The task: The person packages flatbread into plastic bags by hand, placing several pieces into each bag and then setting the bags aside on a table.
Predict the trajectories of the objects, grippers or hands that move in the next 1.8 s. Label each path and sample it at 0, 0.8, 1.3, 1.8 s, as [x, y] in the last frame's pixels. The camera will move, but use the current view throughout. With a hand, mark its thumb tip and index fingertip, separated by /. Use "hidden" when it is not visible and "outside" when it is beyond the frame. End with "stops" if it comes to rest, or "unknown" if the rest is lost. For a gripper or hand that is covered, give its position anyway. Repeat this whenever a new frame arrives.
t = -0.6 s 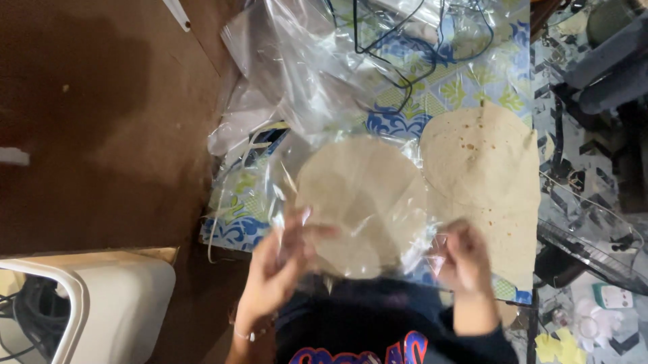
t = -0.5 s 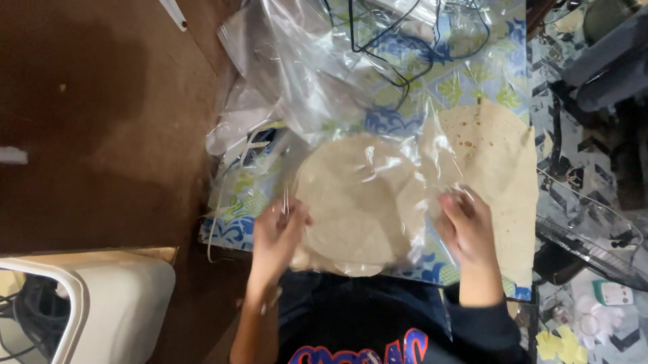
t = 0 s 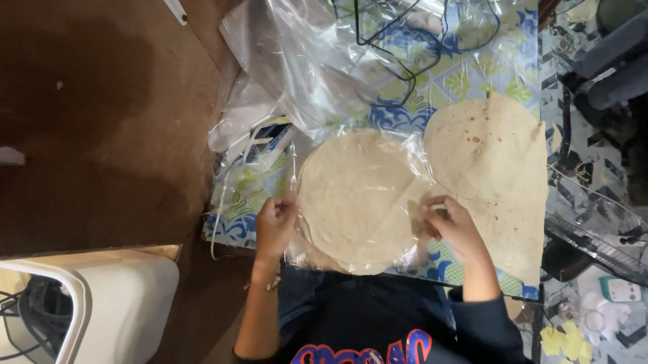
left hand: [298, 203]/[291, 203] [299, 212]/[295, 189] [314, 190]/[294, 170] [268, 197]/[267, 188]
right hand: [425, 210]/[423, 207] [435, 205]/[450, 192] [373, 182]/[389, 156] [428, 173]/[444, 155]

